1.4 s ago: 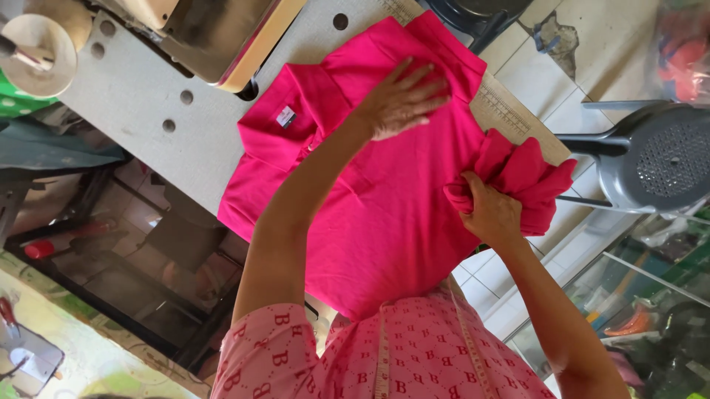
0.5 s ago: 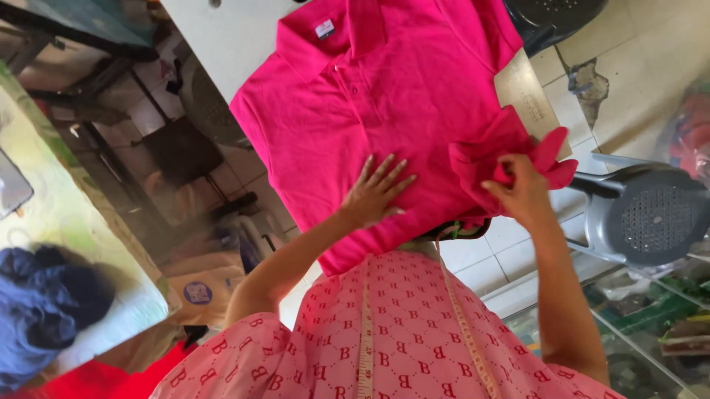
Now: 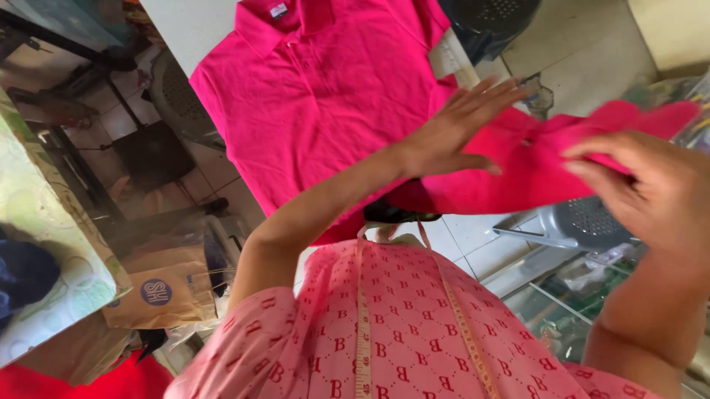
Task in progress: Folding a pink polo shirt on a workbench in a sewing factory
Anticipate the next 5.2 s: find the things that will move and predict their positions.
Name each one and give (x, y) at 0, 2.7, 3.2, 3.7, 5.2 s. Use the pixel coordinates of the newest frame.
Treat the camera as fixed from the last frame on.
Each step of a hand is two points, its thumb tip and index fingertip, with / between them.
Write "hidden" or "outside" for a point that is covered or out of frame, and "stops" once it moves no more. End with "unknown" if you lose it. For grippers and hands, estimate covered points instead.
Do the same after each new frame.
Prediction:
pink polo shirt with dark buttons: (555, 155) (387, 139) (384, 91) (319, 47) (335, 90)
left hand: (499, 173)/(520, 98) (142, 131)/(147, 132) (161, 181)/(156, 179) (58, 43)/(48, 41) (216, 66)/(210, 65)

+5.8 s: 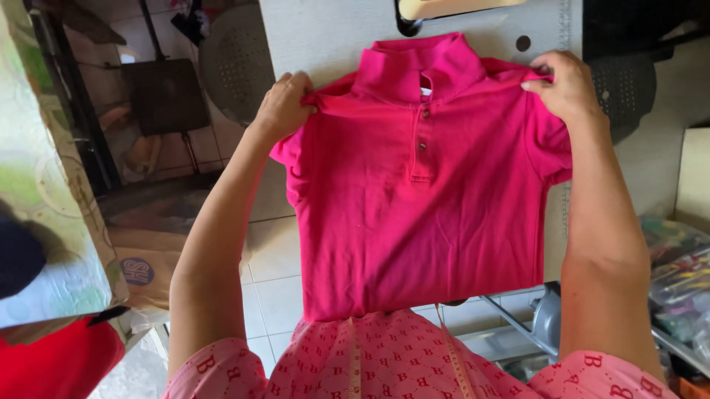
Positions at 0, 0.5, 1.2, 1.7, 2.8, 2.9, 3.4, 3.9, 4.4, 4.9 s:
pink polo shirt with dark buttons: (422, 183) (432, 184) (430, 192) (417, 195) (428, 191) (428, 192) (424, 199) (423, 204) (427, 215) (427, 198)
left hand: (311, 108)/(306, 96) (333, 126)/(345, 109) (318, 193)/(298, 162) (294, 206)/(283, 203) (303, 226)/(296, 226) (304, 220)/(295, 217) (308, 223)/(300, 221) (311, 290)/(299, 283) (304, 320)/(301, 325) (315, 316)/(311, 317)
right hand: (525, 84)/(533, 64) (536, 115)/(544, 76) (521, 183)/(533, 163) (525, 181)/(543, 181) (543, 185)/(561, 192) (542, 185)/(561, 194) (537, 202)/(552, 196) (516, 286)/(525, 286) (547, 287)/(552, 282) (537, 286)/(544, 277)

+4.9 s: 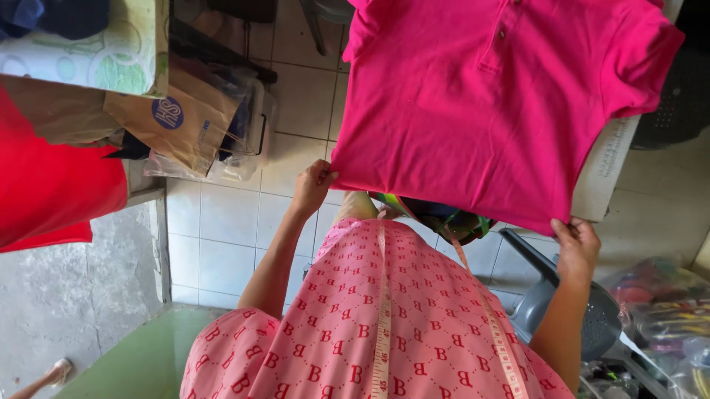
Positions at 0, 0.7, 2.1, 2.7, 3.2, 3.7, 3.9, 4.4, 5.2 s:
pink polo shirt with dark buttons: (483, 89) (468, 105) (485, 89) (478, 80) (486, 64) (491, 58) (495, 57) (492, 71) (499, 66)
left hand: (333, 177)/(330, 177) (343, 173)/(338, 170) (430, 114)/(432, 70) outside outside outside outside outside outside
right hand: (554, 220)/(563, 215) (528, 219)/(543, 217) (534, 140)/(564, 115) (597, 39)/(609, 16) outside (581, 1)/outside (573, 15)/outside (566, 132)/(596, 119) (623, 72)/(631, 89)

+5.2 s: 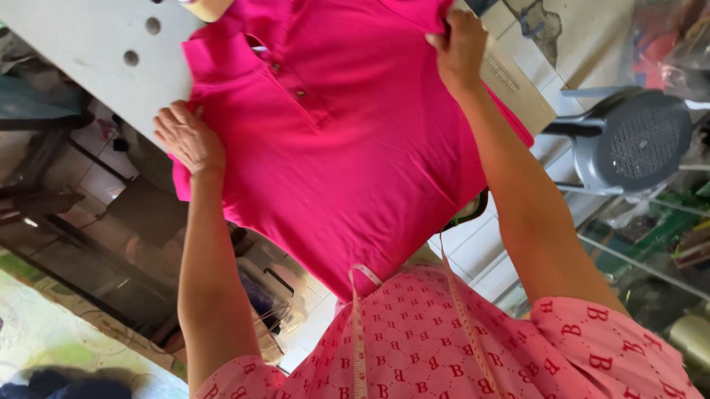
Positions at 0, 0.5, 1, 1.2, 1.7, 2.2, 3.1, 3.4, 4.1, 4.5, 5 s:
pink polo shirt with dark buttons: (344, 133) (348, 145) (356, 163) (373, 180) (409, 209) (416, 209) (405, 209) (388, 194) (366, 176) (349, 158) (346, 139)
left hand: (195, 104)/(185, 110) (348, 236)/(332, 203) (356, 280)/(328, 271) (371, 282)/(350, 274) (380, 318)/(362, 321) (388, 322)/(370, 328) (386, 324)/(379, 329) (380, 320)/(373, 324) (369, 268)/(360, 264) (363, 246)/(338, 221) (216, 146)/(187, 131)
right hand: (425, 36)/(446, 27) (422, 177)/(420, 149) (507, 166)/(527, 143) (511, 183)/(514, 164) (532, 187)/(543, 165) (530, 188)/(543, 170) (545, 202)/(551, 197) (543, 187)/(549, 180) (486, 187)/(499, 172) (474, 175)/(479, 152) (472, 121)/(492, 92)

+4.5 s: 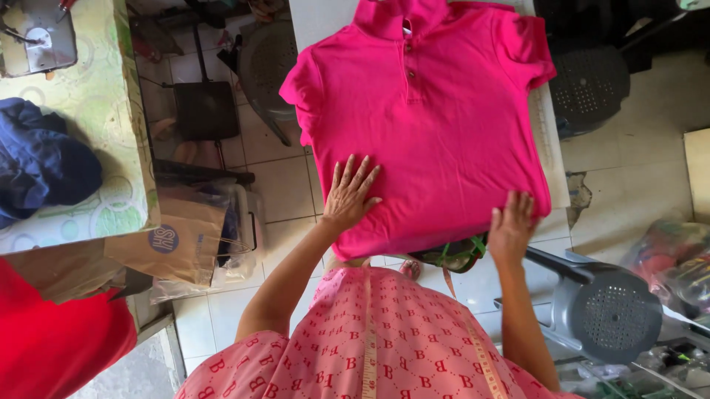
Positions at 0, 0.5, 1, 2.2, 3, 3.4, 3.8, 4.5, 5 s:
pink polo shirt with dark buttons: (422, 127) (424, 120) (426, 118) (423, 133) (423, 137) (420, 118) (416, 102) (418, 89) (415, 124)
left hand: (382, 198)/(380, 165) (330, 69)/(325, 44) (335, 58)/(323, 46) (339, 56)/(322, 56) (287, 169)/(284, 173) (298, 146)/(291, 151) (368, 68)/(373, 40) (352, 56)/(353, 26) (319, 181)/(315, 187)
right hand: (494, 207)/(511, 188) (520, 162)/(543, 154) (522, 157)/(543, 149) (520, 213)/(535, 212) (537, 69)/(546, 58) (503, 47)/(525, 5) (436, 152)/(447, 128) (509, 148)/(526, 128) (552, 176)/(570, 181)

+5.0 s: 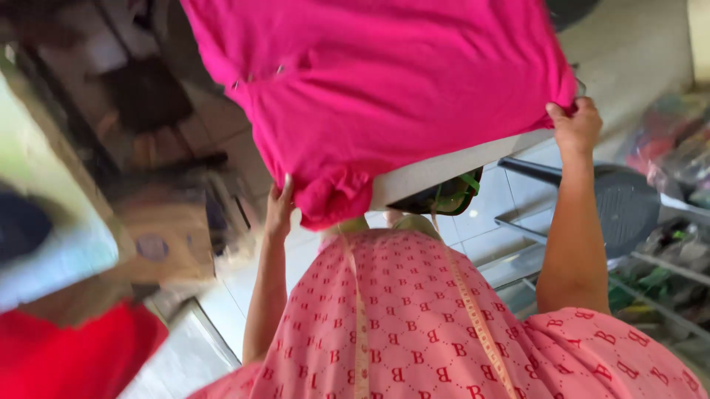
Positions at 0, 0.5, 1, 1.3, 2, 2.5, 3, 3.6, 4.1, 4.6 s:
pink polo shirt with dark buttons: (383, 78) (400, 89) (399, 96) (394, 102) (388, 108) (396, 102) (390, 106) (407, 76) (386, 91) (373, 95)
left hand: (290, 175)/(289, 179) (321, 215)/(302, 214) (306, 194)/(303, 189) (319, 215)/(317, 213) (290, 182)/(289, 185) (289, 174)/(292, 175) (290, 203)/(292, 182) (295, 129)/(286, 135) (281, 163)/(276, 163) (285, 182)/(266, 173)
right hand: (548, 103)/(568, 104) (545, 108)/(557, 88) (370, 169)/(358, 161) (376, 187)/(365, 188) (380, 201)/(361, 200) (394, 168)/(375, 165) (371, 176)/(359, 182) (378, 138)/(383, 128) (376, 166)/(378, 160) (377, 167)/(377, 161)

